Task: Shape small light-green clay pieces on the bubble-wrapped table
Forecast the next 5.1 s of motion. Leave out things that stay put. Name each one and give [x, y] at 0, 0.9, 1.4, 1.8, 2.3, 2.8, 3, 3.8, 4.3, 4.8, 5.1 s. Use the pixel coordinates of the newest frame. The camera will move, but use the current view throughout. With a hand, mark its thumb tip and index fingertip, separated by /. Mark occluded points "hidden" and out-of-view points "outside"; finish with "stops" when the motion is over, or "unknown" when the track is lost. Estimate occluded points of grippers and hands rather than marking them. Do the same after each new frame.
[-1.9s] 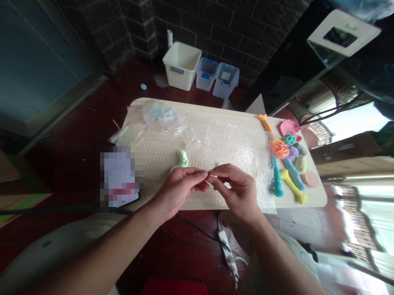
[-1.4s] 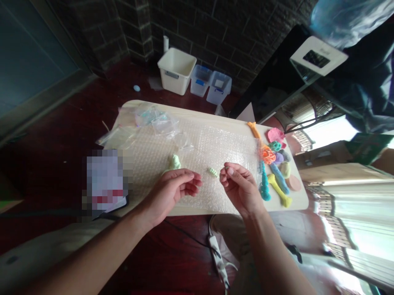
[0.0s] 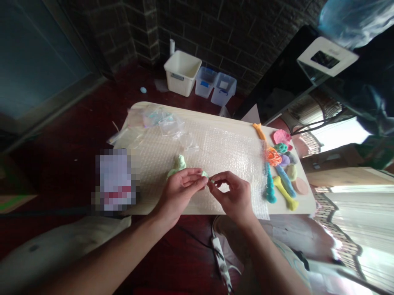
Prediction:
small ridged light-green clay piece: [206, 175] [191, 173] [194, 184] [198, 196] [202, 217] [218, 207] [208, 193] [201, 181] [214, 189] stops
left hand: [209, 178]/[203, 172] [194, 172]/[194, 171] [199, 185]/[197, 183] [203, 203]/[201, 194] [210, 230]/[204, 213] [228, 220]/[220, 198] [217, 200]/[213, 184] [206, 184]/[204, 174] [215, 195]/[209, 182] [218, 197]/[210, 182] [217, 198]/[211, 181]
right hand: [209, 183]/[211, 182] [213, 167]/[210, 166] [230, 185]/[227, 184] [234, 193]/[229, 187] [231, 211]/[228, 203] [233, 198]/[230, 183] [229, 186]/[230, 177] [240, 182]/[235, 183] [226, 198]/[228, 193] [225, 199]/[220, 206] [224, 198]/[220, 199]

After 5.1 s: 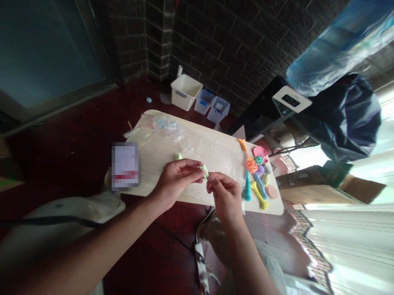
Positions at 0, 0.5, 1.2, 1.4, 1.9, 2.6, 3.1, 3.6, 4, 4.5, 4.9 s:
small ridged light-green clay piece: [205, 171] [204, 171] [204, 170] [203, 170] [204, 171] [203, 172] [204, 177] [207, 182] [210, 181] [209, 183] [212, 180]
left hand: [206, 173]/[202, 166] [206, 175]/[203, 168] [206, 174]/[202, 167] [204, 173]/[201, 166] [206, 175]/[202, 168] [204, 174]/[202, 167] [206, 175]/[207, 171] [207, 179]/[206, 168] [207, 180]/[206, 173] [207, 180]/[207, 175] [210, 185]/[209, 176]
right hand: [210, 176]/[207, 178] [208, 177]/[206, 179] [207, 176]/[205, 180] [208, 176]/[206, 177] [205, 178]/[203, 178] [209, 178]/[208, 176] [213, 178]/[209, 171] [208, 186]/[205, 175] [208, 185]/[209, 179] [205, 189]/[206, 181] [211, 183]/[211, 181]

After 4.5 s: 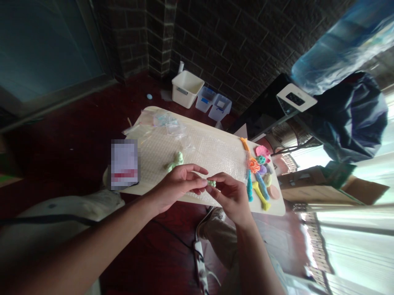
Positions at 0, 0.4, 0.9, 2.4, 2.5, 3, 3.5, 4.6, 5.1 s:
small ridged light-green clay piece: [211, 184] [214, 180] [216, 180] [205, 177] stops
elongated light-green clay lump: [172, 166] [172, 166] [172, 166] [180, 165] [179, 165] [183, 165] [180, 158] [188, 165] [189, 165]
left hand: [209, 181]/[209, 175] [213, 186]/[212, 176] [212, 185]/[213, 178] [172, 165]/[179, 158] [172, 167]/[177, 159] [178, 168]/[180, 162] [178, 160]/[177, 156] [191, 174]/[196, 166] [192, 174]/[196, 167]
right hand: [207, 189]/[208, 181] [214, 183]/[214, 181] [214, 182]/[214, 180] [212, 175]/[211, 177] [215, 174]/[215, 176] [188, 171]/[185, 169] [181, 169]/[183, 168] [193, 169]/[192, 170] [193, 168]/[193, 170]

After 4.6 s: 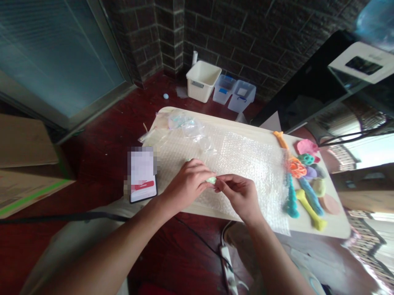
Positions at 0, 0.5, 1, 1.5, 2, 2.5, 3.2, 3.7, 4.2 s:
left hand: [214, 185]/[220, 176] [216, 186]/[220, 178] [216, 185]/[216, 182] [215, 186]/[217, 184] [214, 185]/[219, 177] [215, 186]/[218, 184] [214, 185]/[216, 183] [211, 186]/[210, 187] [209, 180]/[212, 178]
right hand: [216, 181]/[215, 181] [217, 181]/[216, 182] [215, 182]/[217, 183] [215, 185]/[218, 185] [219, 183]/[217, 179] [213, 185]/[215, 184] [216, 182]/[217, 182] [229, 177]/[232, 176] [246, 178]/[245, 181]

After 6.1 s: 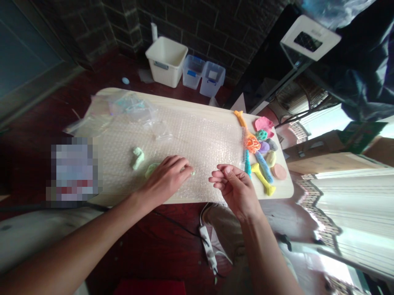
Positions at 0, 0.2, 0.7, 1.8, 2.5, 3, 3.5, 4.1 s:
small ridged light-green clay piece: [191, 171] [182, 167] [106, 138] [104, 149] [118, 155] [118, 155] [115, 154] [113, 153]
left hand: [189, 175]/[192, 175] [186, 169]/[188, 167] [147, 149]/[147, 144] [137, 150]/[143, 146] [142, 157]/[146, 146] stops
right hand: [225, 167]/[218, 168] [218, 161]/[212, 160] [171, 155]/[174, 152] [165, 158]/[167, 152] [167, 159]/[170, 156] [162, 161]/[165, 162] [165, 159]/[168, 155] [170, 155]/[170, 157]

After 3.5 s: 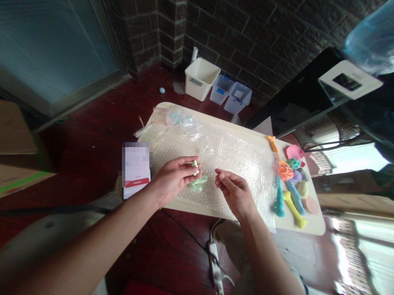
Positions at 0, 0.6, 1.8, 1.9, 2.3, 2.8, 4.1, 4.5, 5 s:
small ridged light-green clay piece: [195, 168] [196, 168] [214, 175] [213, 175] [211, 174] [211, 171] [218, 177] stops
left hand: [198, 169]/[200, 158] [200, 170]/[201, 159] [220, 179]/[218, 169] [220, 178]/[218, 168] [219, 176]/[215, 166] [218, 175]/[215, 166] [223, 181]/[216, 172] stops
right hand: [220, 175]/[217, 171] [227, 174]/[222, 174] [229, 181]/[228, 179] [229, 181]/[228, 178] [232, 175]/[226, 177] [234, 176]/[229, 179] [222, 184]/[223, 184] [225, 184]/[223, 187] [223, 185]/[222, 187]

